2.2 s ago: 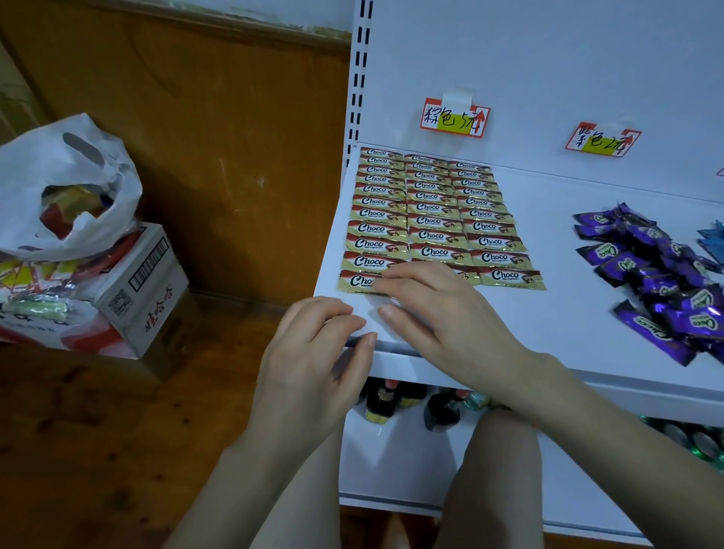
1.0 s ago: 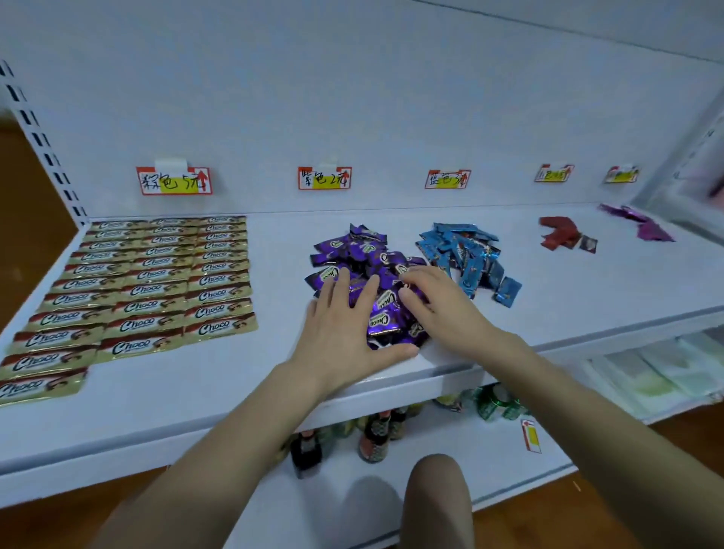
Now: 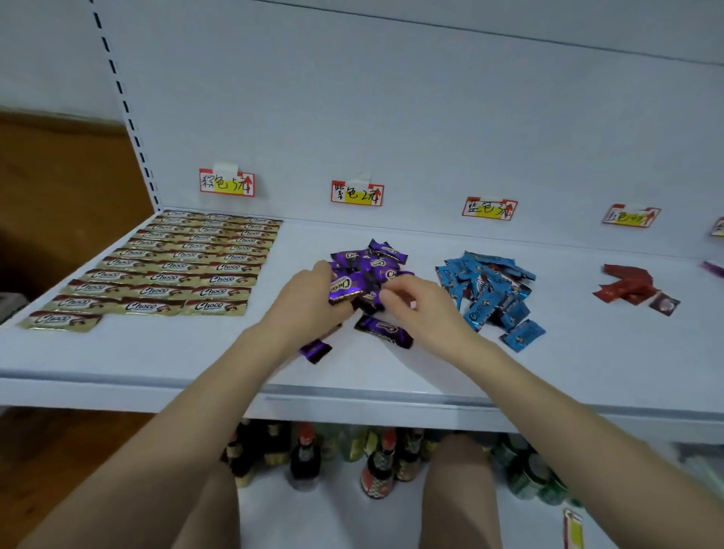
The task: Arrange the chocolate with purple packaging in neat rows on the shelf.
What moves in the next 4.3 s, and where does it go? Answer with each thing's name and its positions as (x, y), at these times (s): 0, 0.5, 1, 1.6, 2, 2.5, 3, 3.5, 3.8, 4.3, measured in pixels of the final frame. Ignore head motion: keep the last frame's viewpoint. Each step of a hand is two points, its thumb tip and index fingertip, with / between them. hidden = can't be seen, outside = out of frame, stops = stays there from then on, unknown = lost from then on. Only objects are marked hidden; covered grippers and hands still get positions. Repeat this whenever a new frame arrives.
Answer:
bunch of purple chocolate packets: (345, 289) (299, 275) (295, 295) (280, 287) (293, 253) (294, 259) (339, 295) (315, 239) (299, 211) (287, 252)
purple Choco packet: hidden hidden (365, 252) (340, 257) (357, 229) (360, 251) (385, 288) (362, 259) (342, 224) (320, 222)
left hand: (352, 299)/(333, 285) (315, 284)/(308, 290) (304, 305)/(297, 318) (291, 294)/(292, 303) (306, 245)/(309, 247) (308, 251)/(308, 245) (365, 296)/(359, 285) (338, 233)/(336, 234) (318, 210)/(314, 204) (301, 247)/(298, 243)
right hand: (381, 288)/(378, 286) (387, 270)/(398, 288) (378, 241)/(385, 257) (360, 257)/(359, 261) (356, 233)/(358, 213) (356, 260)/(359, 228) (381, 280)/(390, 262) (344, 254)/(365, 232) (328, 240)/(335, 223) (320, 226)/(318, 220)

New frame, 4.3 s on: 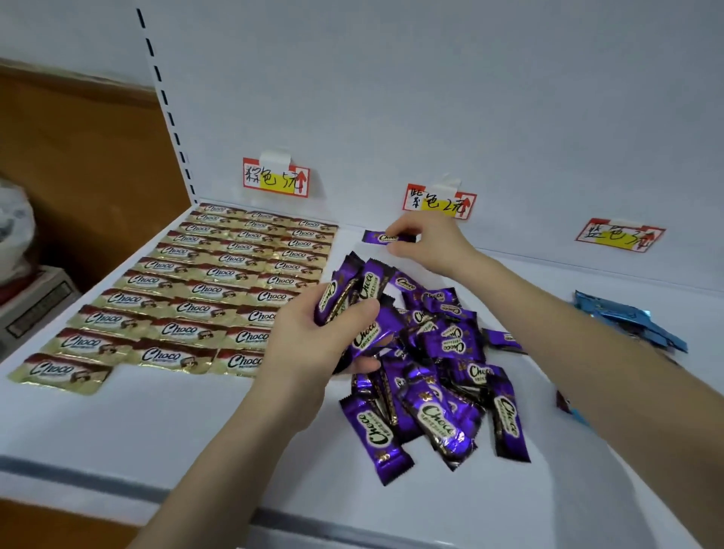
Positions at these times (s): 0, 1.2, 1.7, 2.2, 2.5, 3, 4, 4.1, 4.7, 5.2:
bunch of purple chocolate packets: (355, 303) (351, 305) (354, 306) (388, 324) (393, 329) (385, 265) (374, 283) (376, 285) (395, 291) (394, 291)
purple Choco packet: hidden hidden hidden (412, 288) (436, 300) (449, 246) (416, 245) (416, 245) (421, 245) (426, 245)
left hand: (376, 301)/(372, 294) (370, 302)/(372, 292) (374, 304)/(371, 295) (421, 318)/(419, 294) (425, 313)/(421, 292) (405, 257)/(402, 249) (393, 273)/(388, 265) (396, 274)/(390, 268) (418, 278)/(415, 264) (414, 279)/(414, 271)
right hand: (388, 243)/(385, 234) (381, 246)/(377, 244) (380, 244)/(379, 248) (390, 274)/(392, 268) (441, 292)/(444, 283) (462, 241)/(466, 240) (431, 244)/(438, 261) (428, 244)/(421, 254) (422, 248)/(426, 246) (433, 263)/(433, 238)

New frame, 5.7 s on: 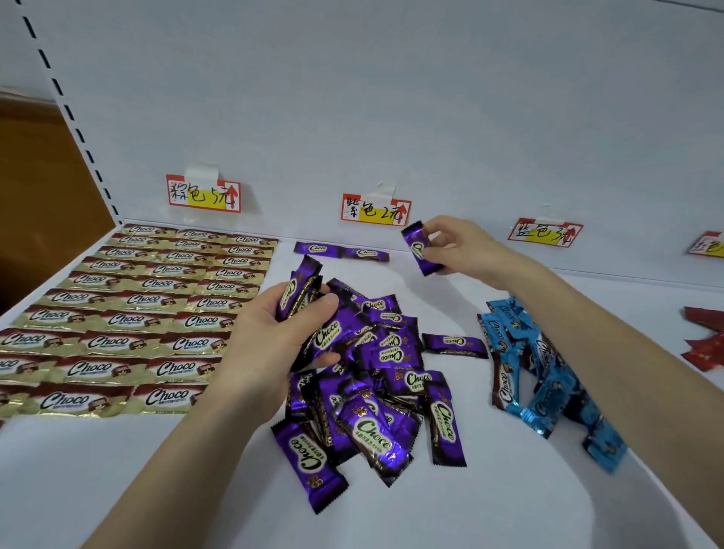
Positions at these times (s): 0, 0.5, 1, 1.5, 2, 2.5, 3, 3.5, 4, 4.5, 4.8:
bunch of purple chocolate packets: (312, 308) (313, 309) (313, 309) (315, 310) (332, 304) (313, 289) (289, 326) (278, 340) (283, 342) (267, 326) (260, 318)
purple Choco packet: (422, 248) (406, 264) (408, 259) (409, 259) hidden hidden hidden (394, 263) (394, 263) hidden hidden
purple Choco packet: hidden hidden hidden hidden (366, 325) (378, 286) (351, 234) (309, 264) stops
purple Choco packet: hidden hidden hidden hidden hidden hidden hidden hidden hidden (295, 288) (322, 288)
left hand: (334, 295)/(333, 289) (333, 295)/(332, 290) (334, 297)/(335, 291) (336, 292)/(336, 291) (362, 276)/(366, 272) (349, 278)/(347, 275) (317, 308)/(317, 301) (288, 299)/(305, 305) (280, 319)/(295, 309) (297, 302)/(285, 287) (291, 280)/(292, 281)
right hand: (420, 253)/(413, 238) (410, 255)/(412, 250) (418, 255)/(409, 258) (411, 250)/(407, 243) (364, 300)/(383, 285) (392, 285)/(398, 273) (351, 242)/(352, 230) (313, 267)/(312, 259) (318, 255)/(314, 259) (291, 226)/(289, 243) (324, 267)/(324, 267)

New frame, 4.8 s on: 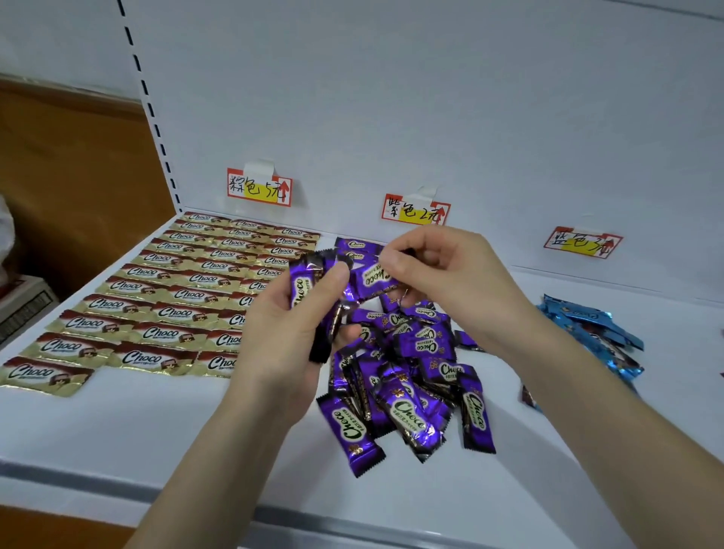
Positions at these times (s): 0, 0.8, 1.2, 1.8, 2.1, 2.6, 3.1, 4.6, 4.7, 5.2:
bunch of purple chocolate packets: (320, 297) (333, 294) (340, 304) (332, 305) (334, 305) (346, 305) (394, 301) (386, 304) (382, 303) (374, 293)
purple Choco packet: (374, 275) (386, 293) (408, 254) (397, 265) (397, 265) (398, 264) hidden (401, 265) stops
purple Choco packet: hidden hidden hidden hidden hidden hidden (416, 286) (458, 269) (457, 267) (442, 274)
left hand: (349, 266)/(349, 266) (364, 272)/(360, 272) (354, 277)/(360, 281) (346, 281)/(355, 282) (347, 282)/(353, 282) (361, 296)/(365, 285) (434, 300)/(421, 278) (401, 286)/(405, 286) (391, 296)/(402, 282) (387, 277)/(392, 278)
right hand: (378, 257)/(378, 256) (373, 305)/(383, 290) (412, 253)/(406, 251) (407, 263)/(412, 275) (406, 261)/(407, 272) (400, 252)/(397, 249) (402, 265)/(404, 267) (458, 272)/(453, 262) (462, 271)/(456, 265) (449, 272)/(443, 269)

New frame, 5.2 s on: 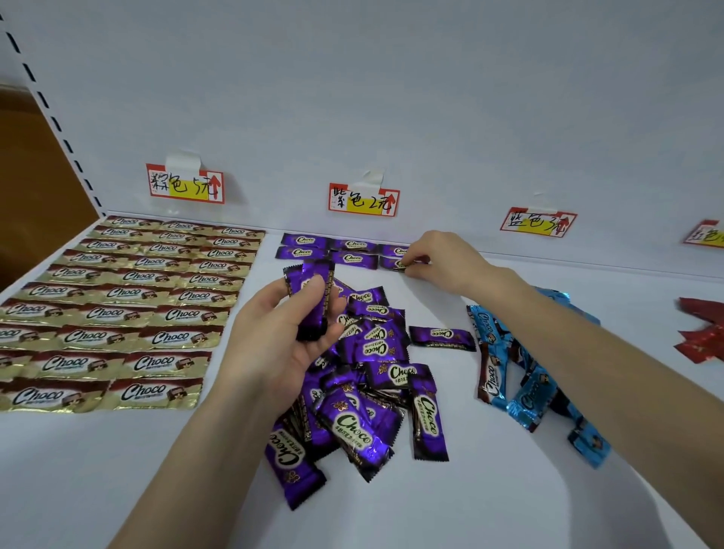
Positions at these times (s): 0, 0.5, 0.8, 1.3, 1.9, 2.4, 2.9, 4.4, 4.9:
bunch of purple chocolate packets: (311, 297) (314, 295) (313, 291) (265, 332) (251, 325) (238, 322) (235, 321) (250, 316) hidden
purple Choco packet: hidden (326, 292) (340, 275) (324, 306) (312, 302) (316, 305) (294, 276) (283, 270) (283, 270)
purple Choco packet: hidden hidden hidden hidden hidden hidden hidden (284, 298) (319, 309)
left hand: (324, 278)/(331, 277) (329, 295)/(328, 283) (341, 283)/(330, 270) (299, 314)/(300, 300) (273, 302)/(274, 306) (255, 304)/(256, 299) (245, 320)/(255, 308) (275, 307)/(278, 296) (281, 303)/(281, 293)
right hand: (405, 263)/(399, 260) (404, 263)/(399, 258) (360, 242)/(353, 245) (327, 308)/(338, 312) (313, 313)/(309, 297) (319, 309)/(317, 304) (296, 275)/(297, 274) (265, 263)/(263, 265) (318, 328)/(316, 306)

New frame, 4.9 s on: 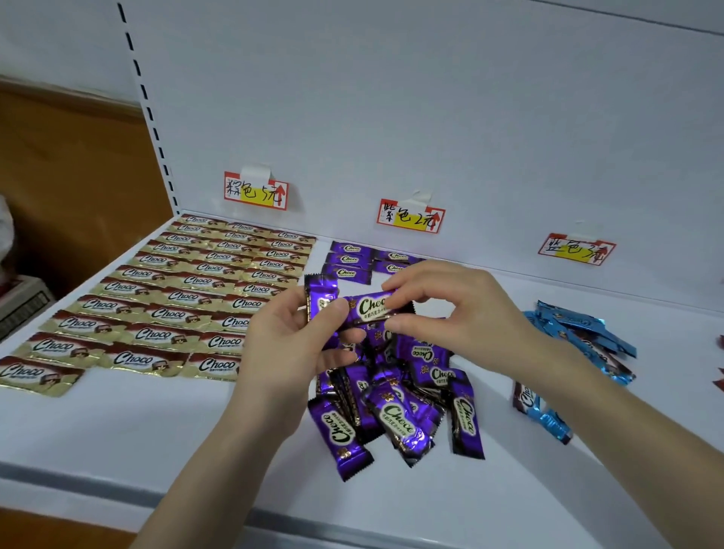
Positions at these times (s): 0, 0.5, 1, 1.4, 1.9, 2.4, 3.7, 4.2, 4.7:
purple Choco packet: (377, 307) (404, 279) (391, 279) (390, 277) hidden hidden (399, 281) stops
purple Choco packet: (324, 306) (327, 309) (324, 309) (324, 309) (311, 306) (311, 308) (417, 323) (460, 285) (443, 295)
left hand: (346, 298)/(348, 290) (341, 297)/(341, 291) (338, 296)/(330, 287) (338, 297)/(333, 288) (324, 297)/(328, 296) (325, 297)/(327, 296) (387, 313)/(403, 302) (480, 394)/(447, 311) (477, 390)/(448, 324)
right hand: (379, 322)/(377, 303) (407, 282)/(406, 273) (393, 279)/(392, 277) (393, 277)/(392, 279) (354, 273)/(354, 277) (358, 271)/(352, 274) (425, 340)/(417, 322) (465, 290)/(461, 283) (454, 291)/(445, 292)

